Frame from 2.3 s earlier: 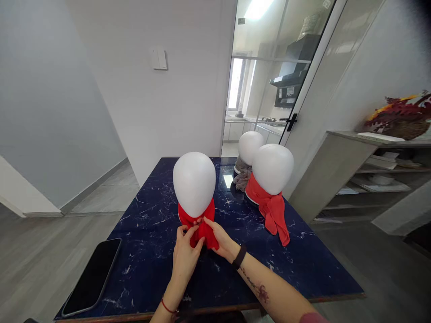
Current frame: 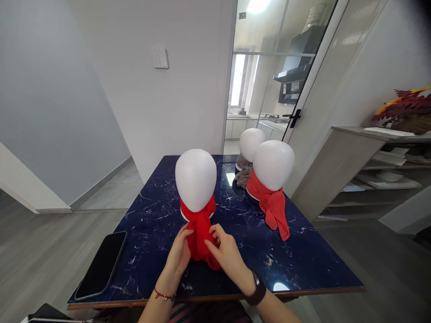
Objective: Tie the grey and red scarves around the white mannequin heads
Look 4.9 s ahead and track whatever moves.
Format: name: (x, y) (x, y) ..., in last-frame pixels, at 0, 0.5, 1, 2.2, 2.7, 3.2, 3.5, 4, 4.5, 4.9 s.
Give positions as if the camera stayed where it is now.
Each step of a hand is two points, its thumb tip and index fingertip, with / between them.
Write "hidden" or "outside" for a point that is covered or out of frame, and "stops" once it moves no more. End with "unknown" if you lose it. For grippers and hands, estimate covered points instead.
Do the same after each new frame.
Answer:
white mannequin head: (196, 180) (196, 180) (192, 182) hidden (307, 199) (317, 204) (318, 208) stops
bright red scarf: (200, 233) (200, 237) (200, 237) hidden (310, 255) (313, 260) stops
left hand: (195, 231)/(192, 221) (180, 253)/(183, 243) unknown
right hand: (206, 243)/(206, 236) (224, 280)/(218, 285) (214, 202)/(210, 203) unknown

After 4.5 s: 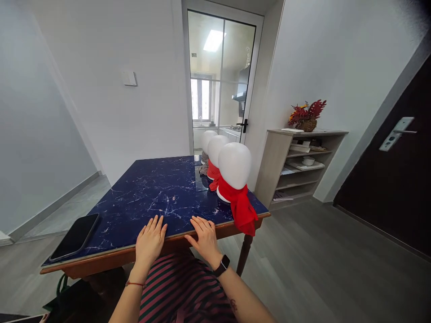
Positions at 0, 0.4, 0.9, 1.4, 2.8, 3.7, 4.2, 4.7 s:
left hand: (163, 230)/(166, 221) (164, 229)/(164, 219) (165, 229)/(164, 218) (165, 229)/(164, 218) (165, 229)/(163, 218) (164, 225)/(161, 215) (198, 214)/(199, 204) (220, 200)/(217, 183)
right hand: (186, 235)/(190, 221) (187, 235)/(190, 221) (187, 236)/(189, 222) (188, 235)/(190, 221) (188, 235)/(190, 221) (214, 222)/(210, 218) (260, 189)/(262, 189) (245, 186)/(243, 187)

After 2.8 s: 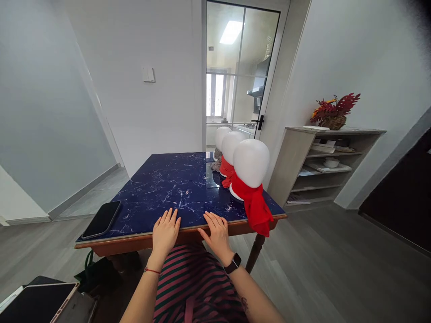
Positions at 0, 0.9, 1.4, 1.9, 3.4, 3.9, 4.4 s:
white mannequin head: (251, 164) (251, 164) (251, 164) (250, 165) (179, 153) stops
bright red scarf: (255, 202) (255, 202) (255, 202) (254, 205) (183, 184) stops
left hand: (179, 220)/(177, 210) (179, 216)/(175, 207) (212, 209)/(212, 199) (234, 197)/(230, 180) (177, 174)/(176, 169) (177, 173)/(177, 169) (179, 180)/(182, 176)
right hand: (201, 228)/(203, 215) (228, 218)/(224, 214) (277, 189)/(278, 188) (260, 185)/(257, 186) unknown

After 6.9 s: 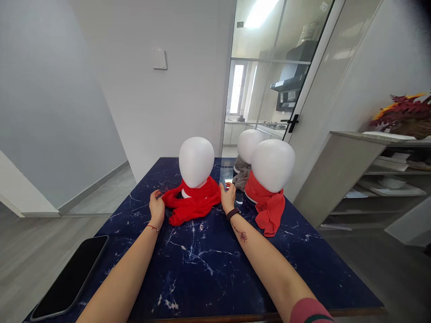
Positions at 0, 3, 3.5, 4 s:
bright red scarf: (193, 205) (209, 191) (185, 160) (220, 225)
left hand: (161, 197)/(160, 189) (187, 205)/(189, 194) stops
right hand: (222, 184)/(225, 183) (234, 215)/(234, 203) (192, 120)/(191, 120) (239, 191)/(238, 188)

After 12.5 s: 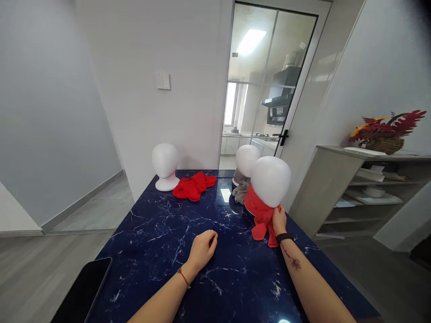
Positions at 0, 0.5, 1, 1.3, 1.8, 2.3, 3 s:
white mannequin head: (270, 182) (227, 190) (206, 190) stops
coral red scarf: (262, 214) (233, 234) (206, 237) (206, 231) (205, 232) (206, 232) (208, 232)
left hand: (215, 236)/(218, 242) (212, 235)/(209, 217) (193, 222)/(192, 207) (196, 221)/(192, 206) (194, 228)/(200, 225) (194, 229)/(196, 224) (197, 228)/(201, 223)
right hand: (274, 204)/(273, 206) (247, 211)/(244, 211) (217, 219)/(214, 218) (219, 217)/(215, 213) (216, 229)/(209, 220) (219, 227)/(212, 215) (218, 224)/(212, 216)

